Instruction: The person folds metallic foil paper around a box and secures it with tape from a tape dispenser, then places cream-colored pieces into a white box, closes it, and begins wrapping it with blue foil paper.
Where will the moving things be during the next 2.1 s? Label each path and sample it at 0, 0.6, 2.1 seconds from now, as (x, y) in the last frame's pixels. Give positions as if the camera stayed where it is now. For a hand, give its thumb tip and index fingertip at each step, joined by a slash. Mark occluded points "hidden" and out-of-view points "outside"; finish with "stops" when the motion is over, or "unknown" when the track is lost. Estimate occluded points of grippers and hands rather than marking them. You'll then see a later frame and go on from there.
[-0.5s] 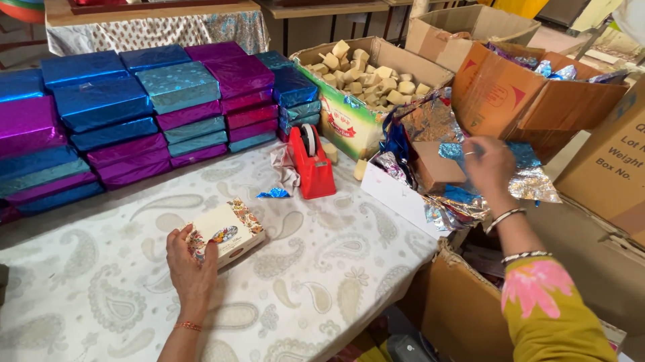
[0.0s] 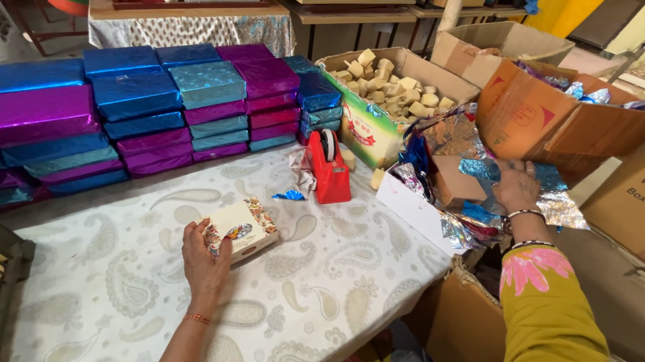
blue and silver foil sheet: (524, 187) (515, 177) (408, 124)
left hand: (227, 240)/(206, 221) (226, 240)/(205, 221) (247, 242)/(223, 216)
right hand: (496, 187)/(498, 160) (527, 150)/(527, 148) (360, 147)/(352, 135)

